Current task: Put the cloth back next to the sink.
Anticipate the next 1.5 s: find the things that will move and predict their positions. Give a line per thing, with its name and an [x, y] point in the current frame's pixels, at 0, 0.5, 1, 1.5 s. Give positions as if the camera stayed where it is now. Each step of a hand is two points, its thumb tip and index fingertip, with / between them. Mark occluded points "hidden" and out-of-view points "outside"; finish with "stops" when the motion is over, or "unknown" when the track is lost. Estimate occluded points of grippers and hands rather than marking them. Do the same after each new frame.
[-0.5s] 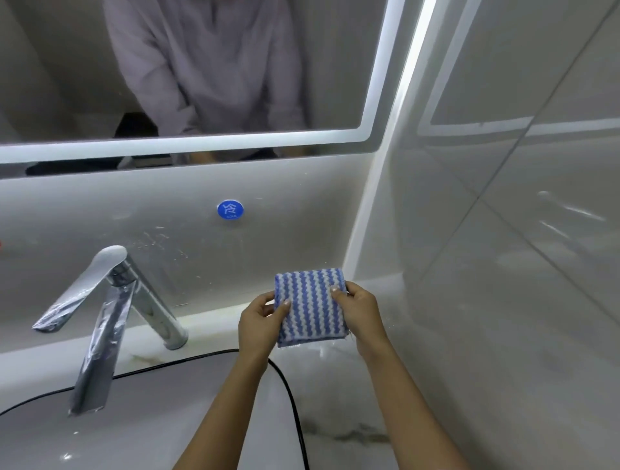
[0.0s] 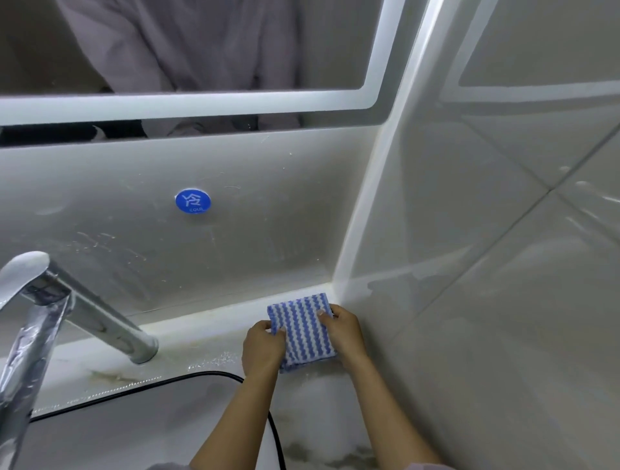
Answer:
left hand: [283, 324]/[277, 323] [275, 349]/[286, 343] [285, 350]/[263, 326] [295, 369]/[280, 334]
right hand: [320, 310]/[314, 315] [317, 322]/[312, 324] [324, 330]/[326, 302] [313, 350]/[317, 317]

